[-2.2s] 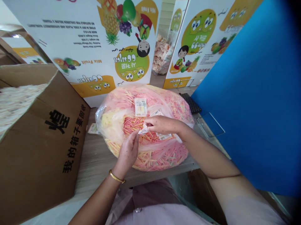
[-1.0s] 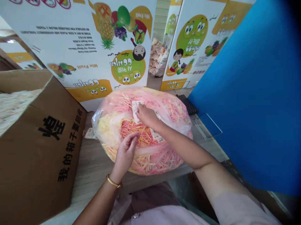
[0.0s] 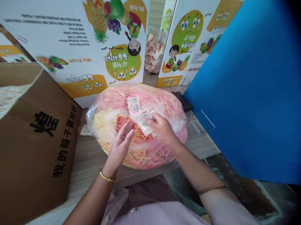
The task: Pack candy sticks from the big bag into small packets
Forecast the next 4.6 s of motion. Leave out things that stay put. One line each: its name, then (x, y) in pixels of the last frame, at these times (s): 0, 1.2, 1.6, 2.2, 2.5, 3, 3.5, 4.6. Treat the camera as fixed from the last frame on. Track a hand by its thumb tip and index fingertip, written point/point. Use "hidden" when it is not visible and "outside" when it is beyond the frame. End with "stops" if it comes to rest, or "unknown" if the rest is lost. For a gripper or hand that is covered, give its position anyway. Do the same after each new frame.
small printed candy packet: (145, 122) (106, 130) (117, 132) (126, 129) (127, 129) (121, 126) (124, 127) (132, 128)
bunch of pink candy sticks: hidden hidden hidden (138, 117) (139, 115) (141, 116) (137, 117) (138, 128)
left hand: (133, 131)/(134, 123) (99, 130)/(105, 132) (113, 130)/(116, 128) (125, 129)/(128, 127) (128, 130)/(129, 130) (120, 128)/(123, 126) (122, 129)/(125, 126) (130, 131)/(134, 128)
right hand: (147, 119)/(148, 123) (118, 130)/(118, 132) unknown

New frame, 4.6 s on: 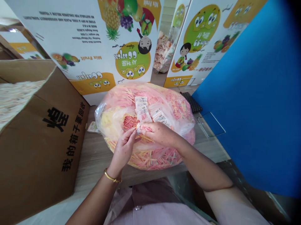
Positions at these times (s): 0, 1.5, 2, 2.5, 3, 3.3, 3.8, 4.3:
small printed candy packet: (139, 128) (141, 128) (141, 129) (144, 116) (144, 113) (142, 109) (146, 131) (146, 131)
small printed candy packet: hidden hidden hidden hidden hidden hidden (160, 125) (154, 122)
bunch of pink candy sticks: (145, 128) (144, 121) hidden hidden hidden hidden hidden hidden
left hand: (137, 131)/(141, 128) (139, 128)/(141, 126) (144, 133)/(145, 129) (143, 133)/(143, 121) (152, 137)/(148, 124) (154, 130)/(147, 117) (153, 128)/(148, 116) (151, 133)/(148, 121)
right hand: (140, 130)/(138, 134) (141, 111)/(130, 117) (138, 119)/(129, 116) (144, 114)/(142, 115) (145, 108)/(144, 108) (143, 103)/(141, 101) (164, 124)/(168, 123) (159, 122)/(159, 117)

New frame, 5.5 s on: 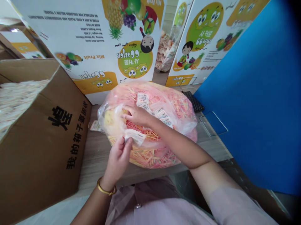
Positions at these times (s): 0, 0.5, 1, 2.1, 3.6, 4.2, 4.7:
small printed candy packet: (135, 137) (122, 136) (125, 135) (135, 133) (140, 128) stops
bunch of yellow candy sticks: hidden hidden hidden (129, 114) (161, 98) (148, 113) (141, 130)
left hand: (133, 139)/(137, 137) (115, 139)/(117, 137) (120, 138)/(121, 136) (134, 134)/(136, 131) (138, 131)/(141, 130) (139, 130)/(142, 129) (139, 127)/(141, 124)
right hand: (122, 115)/(119, 111) (127, 111)/(119, 108) (138, 110)/(134, 110) (130, 121)/(129, 119) (150, 96)/(153, 111) (140, 111)/(133, 123) (138, 110)/(130, 118)

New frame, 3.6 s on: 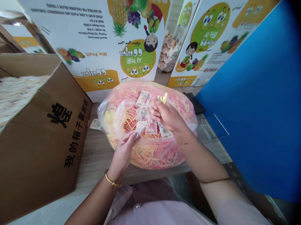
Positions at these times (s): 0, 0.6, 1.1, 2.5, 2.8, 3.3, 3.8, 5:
small printed candy packet: (140, 128) (141, 128) (140, 129) (145, 120) (144, 116) (143, 115) (145, 116) (146, 123)
bunch of yellow candy sticks: (163, 99) (150, 114) (141, 131) hidden hidden hidden hidden hidden
left hand: (138, 132)/(141, 130) (139, 131)/(142, 130) (139, 128)/(142, 124) (140, 131)/(143, 127) (149, 127)/(146, 122) (145, 120)/(141, 114) (147, 122)/(144, 113) (146, 128)/(143, 117)
right hand: (152, 97)/(154, 112) (141, 111)/(134, 123) (139, 110)/(130, 118) (144, 116)/(138, 114) (146, 114)/(142, 113) (145, 111)/(147, 109) unknown

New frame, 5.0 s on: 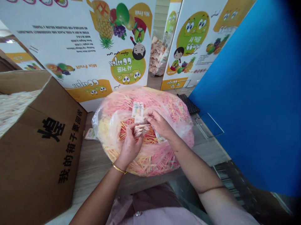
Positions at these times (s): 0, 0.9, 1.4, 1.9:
small printed candy packet: (140, 129) (141, 128) (107, 114) (24, 81)
left hand: (141, 135)/(137, 123) (141, 136)/(136, 120) (137, 147)/(132, 129) unknown
right hand: (145, 118)/(144, 118) (138, 136)/(136, 119) (136, 135)/(134, 131) outside/(15, 78)

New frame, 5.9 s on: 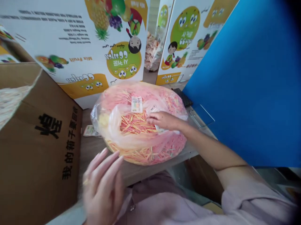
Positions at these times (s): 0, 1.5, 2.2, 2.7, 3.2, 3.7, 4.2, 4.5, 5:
small printed candy packet: hidden (161, 112) (122, 129) (124, 131) (124, 130) (135, 129) (138, 126) (137, 124) (139, 127)
bunch of pink and yellow candy sticks: hidden hidden hidden hidden hidden (148, 113) (146, 117) (152, 115) (147, 123)
right hand: (147, 123)/(146, 124) (168, 112)/(165, 115) (144, 138)/(144, 131) (146, 129)/(143, 129) unknown

